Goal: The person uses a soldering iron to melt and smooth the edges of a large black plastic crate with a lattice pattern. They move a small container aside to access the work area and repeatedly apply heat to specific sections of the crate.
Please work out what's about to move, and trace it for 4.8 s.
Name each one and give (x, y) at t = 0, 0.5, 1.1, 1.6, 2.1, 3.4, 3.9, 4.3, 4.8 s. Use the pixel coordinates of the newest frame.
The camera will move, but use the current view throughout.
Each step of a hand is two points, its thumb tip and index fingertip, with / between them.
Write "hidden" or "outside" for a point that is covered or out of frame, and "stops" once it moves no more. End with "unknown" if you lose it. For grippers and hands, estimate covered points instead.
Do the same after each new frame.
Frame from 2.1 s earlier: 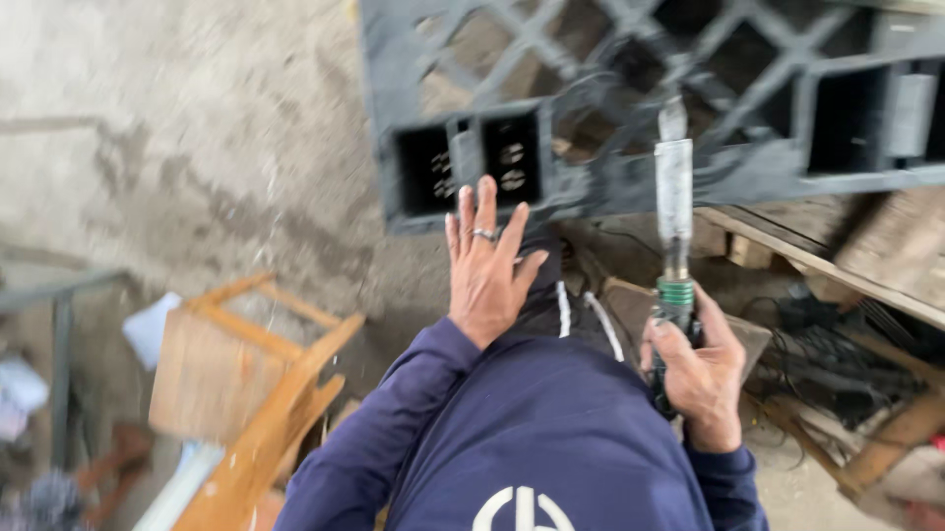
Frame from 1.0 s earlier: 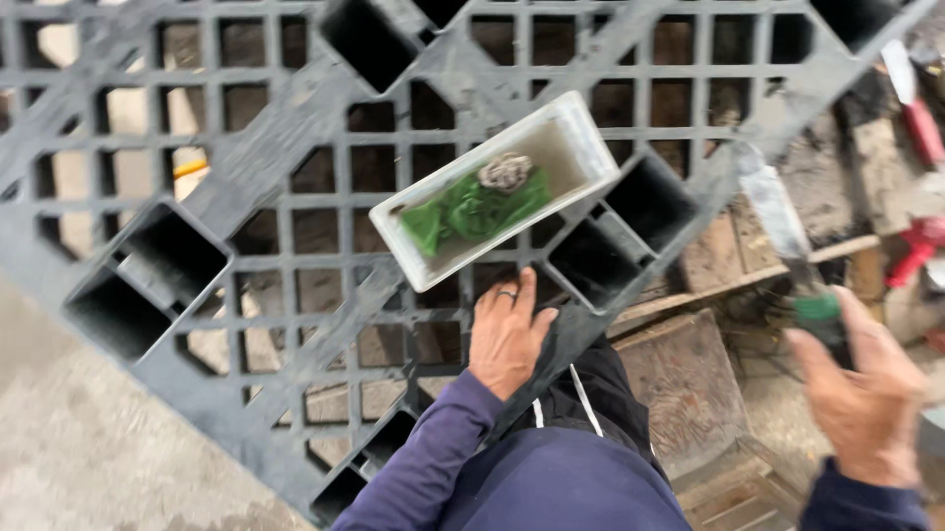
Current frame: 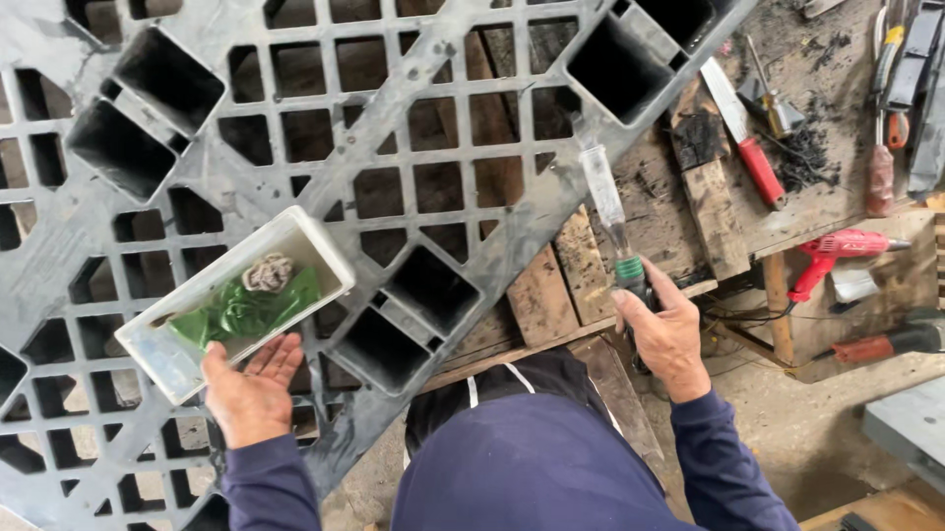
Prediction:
large black plastic lattice crate: (251, 192) (251, 192) (251, 192) (251, 192) (251, 192) (251, 192) (194, 248) (251, 294) (256, 336)
soldering iron with green and black handle: (620, 243) (671, 190) (679, 173) (597, 157) (689, 135) (715, 97) (637, 102) hidden hidden
small white plastic container with green cloth: (236, 304) (266, 267) (390, 153) (432, 5) outside outside outside hidden hidden
left hand: (208, 351)/(235, 343) (251, 312)/(254, 309) (326, 159)/(343, 151) outside/(359, 6) outside (479, 147)/(469, 103) (459, 270)/(440, 214) (419, 304)/(391, 252) (435, 316)/(417, 278)
right hand: (616, 295)/(628, 257) (654, 246)/(666, 212) (652, 228)/(661, 209) (583, 205)/(595, 181) (662, 192)/(691, 161) (702, 155)/(726, 130) (540, 131)/(556, 94) (397, 190)/(389, 148) (484, 193)/(447, 160)

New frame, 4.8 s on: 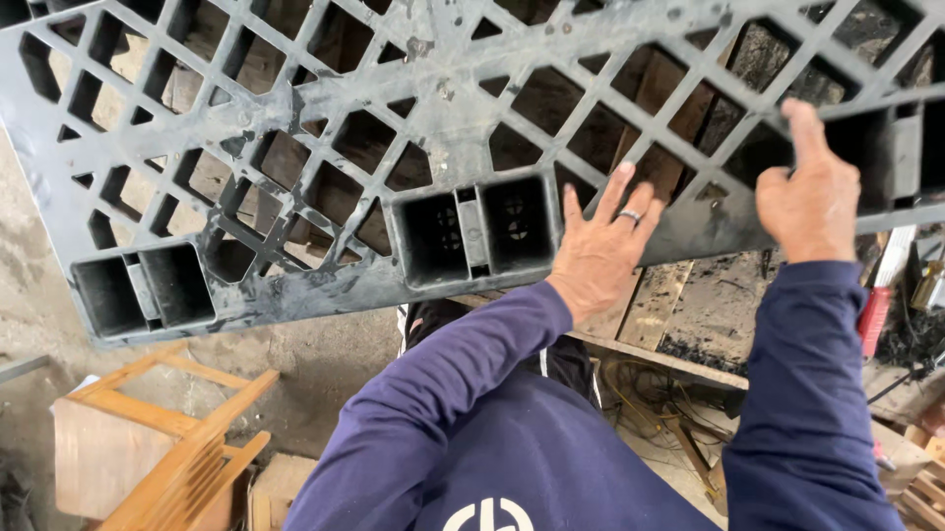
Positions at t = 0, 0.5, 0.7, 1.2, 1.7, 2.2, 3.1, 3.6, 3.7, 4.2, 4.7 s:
large black plastic lattice crate: (428, 125) (510, 152) (445, 156) (395, 163) (371, 154) (401, 130) (539, 158) (533, 197) (526, 200) (533, 213) (535, 206)
left hand: (627, 249)/(655, 201) (558, 344)/(599, 310) (566, 361)/(594, 301) (422, 206)/(338, 173) (413, 194)/(337, 119) (400, 186)/(326, 100) (612, 346)/(619, 294) (612, 422)/(631, 303) (612, 401)/(633, 298) (638, 374)/(630, 309) (635, 371)/(627, 305)
right hand: (786, 175)/(795, 112) (718, 318)/(745, 264) (714, 316)/(739, 265) (688, 292)/(709, 255) (703, 264)/(708, 232) (685, 270)/(695, 238) (597, 270)/(633, 231) (589, 344)/(596, 308) (612, 360)/(611, 332) (659, 331)/(666, 321) (671, 311)/(673, 301)

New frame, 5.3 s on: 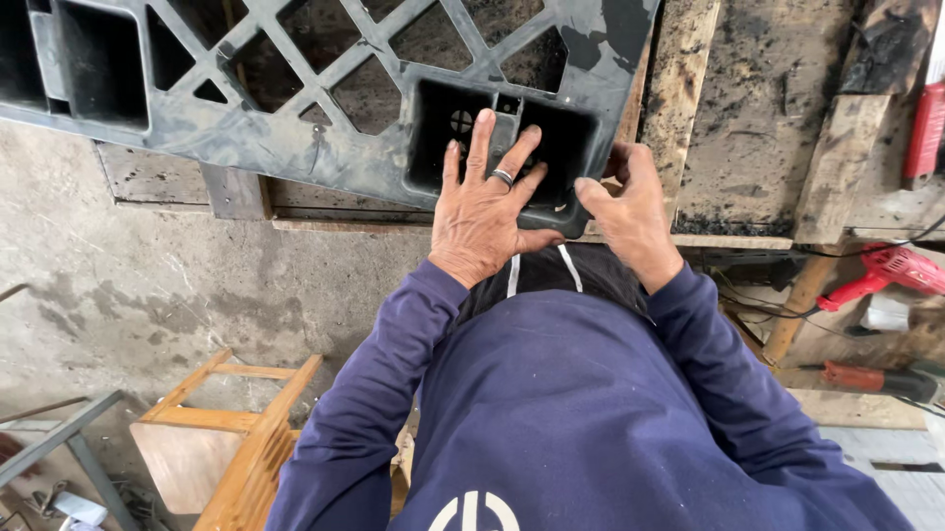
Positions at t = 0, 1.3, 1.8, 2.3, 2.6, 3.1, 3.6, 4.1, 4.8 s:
large black plastic lattice crate: (325, 74) (332, 64) (327, 92) (337, 84) (328, 90) (315, 99) (308, 96) (305, 81) (322, 92)
left hand: (562, 244)/(540, 168) (492, 237)/(541, 204) (539, 248)/(544, 232) (532, 248)/(537, 231) (535, 245)/(535, 233) (529, 251)/(532, 242) (543, 255)/(540, 250) (537, 246)/(535, 243) (529, 261)/(536, 246)
right hand: (580, 176)/(604, 145) (580, 246)/(604, 211) (605, 233)/(602, 202) (614, 235)/(595, 200) (615, 233)/(586, 208) (570, 234)/(576, 228) (581, 235)/(588, 232) (602, 253)/(566, 244) (613, 242)/(612, 235)

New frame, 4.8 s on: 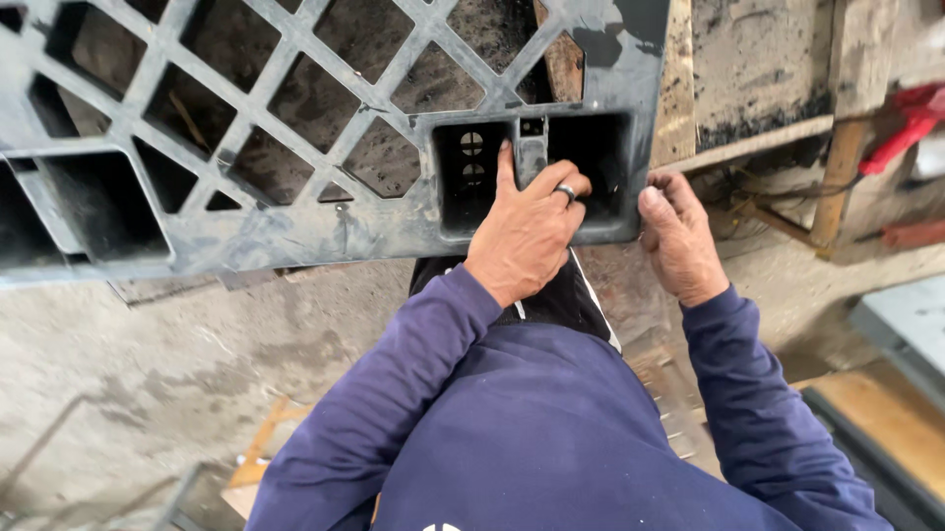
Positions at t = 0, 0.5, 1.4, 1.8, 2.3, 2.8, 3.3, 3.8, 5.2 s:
large black plastic lattice crate: (310, 111) (379, 133) (435, 128) (430, 122) (448, 120) (482, 121) (497, 120) (498, 116) outside
left hand: (563, 239)/(568, 222) (557, 229)/(556, 223) (550, 240)/(548, 188) (515, 234)/(520, 229) (522, 214)/(546, 235) (538, 243)/(541, 223) (576, 264)/(544, 232) (565, 267)/(556, 231) (493, 299)/(490, 250)
right hand: (647, 196)/(643, 188) (615, 203)/(607, 185) (598, 255)/(598, 209) (592, 266)/(590, 219) (596, 266)/(596, 217) (598, 267)/(594, 219) (605, 270)/(603, 217) (603, 268)/(600, 221) outside

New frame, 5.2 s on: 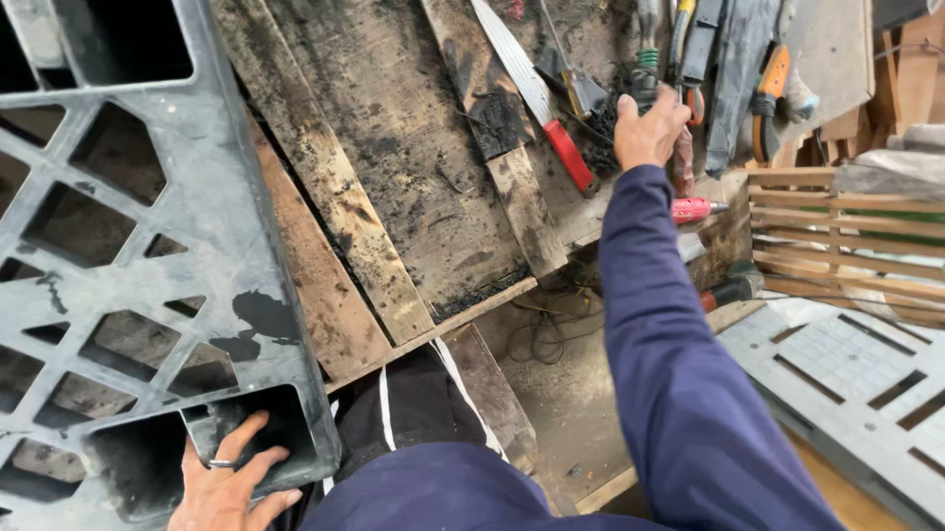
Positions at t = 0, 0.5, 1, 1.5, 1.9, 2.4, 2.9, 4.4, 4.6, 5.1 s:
large black plastic lattice crate: (125, 251) (60, 370) (196, 353) (196, 360) (194, 353) (207, 350) (222, 352) stops
soldering iron with green and black handle: (648, 41) (682, 153) (545, 335) (489, 363) (548, 334) (559, 340) (528, 337) (488, 332) (484, 333) (496, 335)
left hand: (298, 494)/(283, 447) (297, 488)/(278, 443) (330, 448)/(300, 414) (306, 442)/(303, 420) (305, 437)/(301, 415) (328, 441)/(307, 409) (332, 439)/(311, 415) (327, 437)/(311, 426) (329, 438)/(313, 426) (322, 434)/(311, 427)
right hand: (626, 99)/(663, 83) (632, 191)/(648, 169) (592, 372)/(567, 316) (554, 398)/(497, 339) (612, 364)/(556, 305) (613, 346)/(564, 304) (600, 354)/(538, 307) (560, 349)/(488, 304) (553, 350)/(482, 306) (568, 347)/(500, 306)

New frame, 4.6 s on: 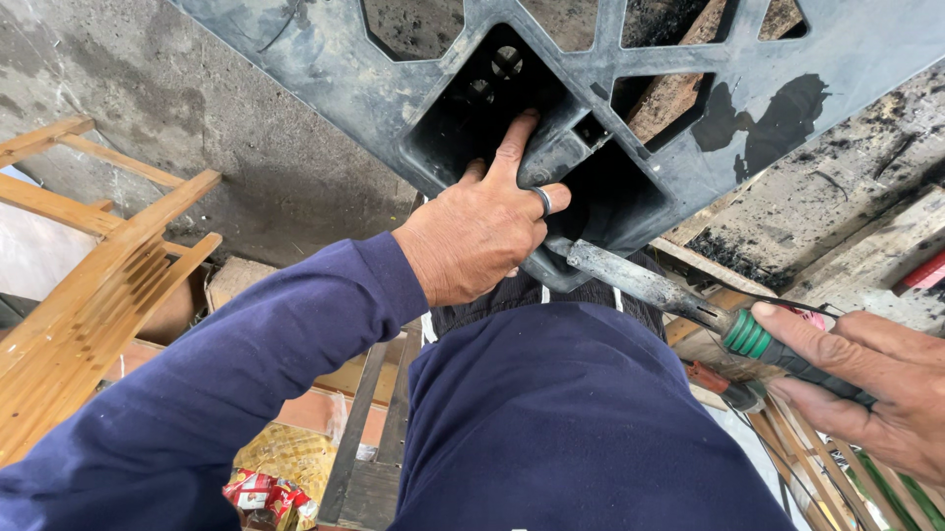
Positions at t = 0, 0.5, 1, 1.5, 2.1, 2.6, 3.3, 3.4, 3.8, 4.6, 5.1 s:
soldering iron with green and black handle: (715, 319) (720, 330) (719, 322) (725, 309) (723, 305) (738, 302) (722, 315) (720, 314) (717, 312) (721, 316) (704, 309)
left hand: (517, 251)/(512, 224) (517, 242)/(511, 224) (517, 244)/(508, 223) (516, 241)/(510, 220) (515, 243)/(511, 221) (517, 240)/(514, 225) (512, 238)/(508, 226) (514, 237)/(506, 224) (504, 248)/(505, 221) (520, 244)/(492, 236) (521, 260)/(496, 237)
right hand: (775, 397)/(763, 305) (788, 408)/(779, 323) (790, 402)/(772, 311) (804, 389)/(778, 299) (799, 384)/(771, 290) (811, 387)/(794, 294) (797, 398)/(776, 305) (797, 398)/(774, 304) (794, 399)/(771, 303) (787, 394)/(771, 300) (755, 379)/(744, 292)

